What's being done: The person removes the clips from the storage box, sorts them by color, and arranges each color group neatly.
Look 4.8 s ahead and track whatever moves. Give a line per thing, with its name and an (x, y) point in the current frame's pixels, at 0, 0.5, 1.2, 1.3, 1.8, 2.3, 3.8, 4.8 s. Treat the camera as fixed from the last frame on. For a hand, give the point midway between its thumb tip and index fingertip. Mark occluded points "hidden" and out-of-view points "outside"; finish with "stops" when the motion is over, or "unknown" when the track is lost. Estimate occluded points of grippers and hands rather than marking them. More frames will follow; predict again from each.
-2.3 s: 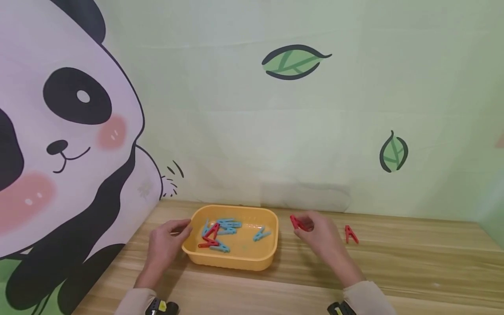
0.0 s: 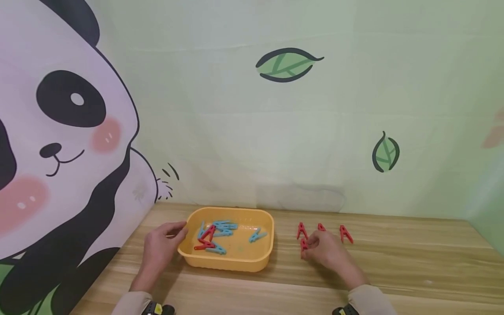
right hand: (298, 243) (298, 243) (298, 233) (295, 231) (263, 222) (229, 230) (205, 238) (207, 237)

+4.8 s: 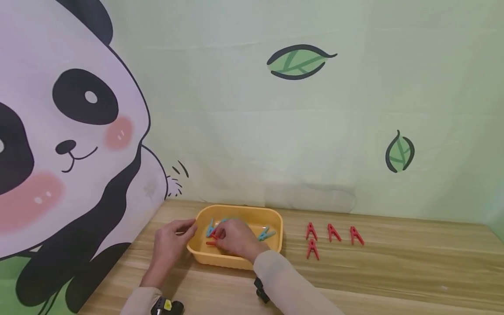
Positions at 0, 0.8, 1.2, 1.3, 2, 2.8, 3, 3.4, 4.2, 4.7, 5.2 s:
red clothespin: (213, 243) (212, 236) (213, 239) (213, 239) (216, 243) (214, 242) (214, 233) (223, 223) (274, 223) (303, 226) (322, 234)
right hand: (216, 234) (216, 229) (216, 230) (216, 230) (218, 231) (216, 232) (218, 227) (226, 219) (274, 219) (301, 221) (319, 227)

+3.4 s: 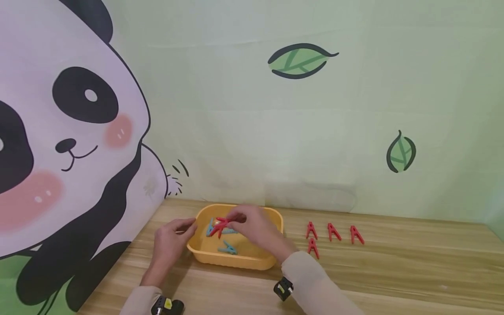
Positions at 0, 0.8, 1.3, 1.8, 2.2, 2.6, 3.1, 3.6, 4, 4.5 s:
red clothespin: (224, 222) (275, 222) (303, 226) (322, 234) (328, 243) (333, 252) (334, 252) (337, 254) stops
right hand: (226, 218) (274, 219) (301, 221) (319, 227) (324, 235) (328, 243) (329, 241) stops

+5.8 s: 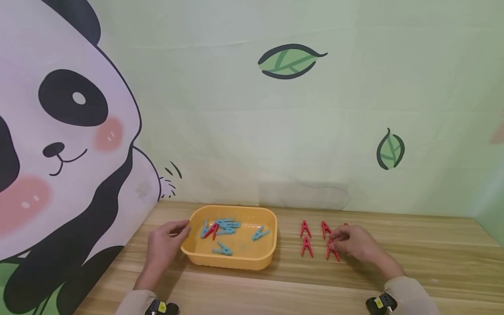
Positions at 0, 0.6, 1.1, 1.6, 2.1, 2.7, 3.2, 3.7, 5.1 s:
right hand: (322, 235) (311, 225) (281, 220) (249, 219) (227, 221) (214, 219) (213, 224) (212, 228) (219, 230)

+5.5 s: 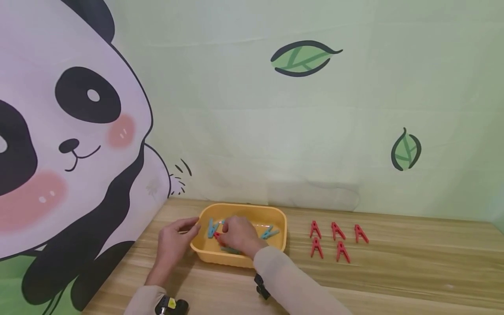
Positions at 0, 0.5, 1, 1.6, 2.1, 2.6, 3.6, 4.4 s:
red clothespin: (219, 236) (218, 237) (216, 230) (237, 217) (258, 218) (280, 222) (344, 230) (370, 245)
right hand: (222, 231) (218, 231) (218, 224) (237, 214) (257, 216) (278, 218) (336, 225) (360, 237)

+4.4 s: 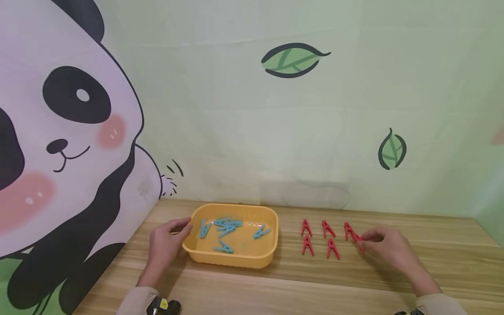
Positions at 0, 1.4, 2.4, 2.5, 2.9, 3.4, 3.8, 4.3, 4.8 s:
right hand: (349, 234) (346, 239) (347, 229) (343, 227) (309, 219) (260, 217) (239, 222) (226, 230) (223, 235)

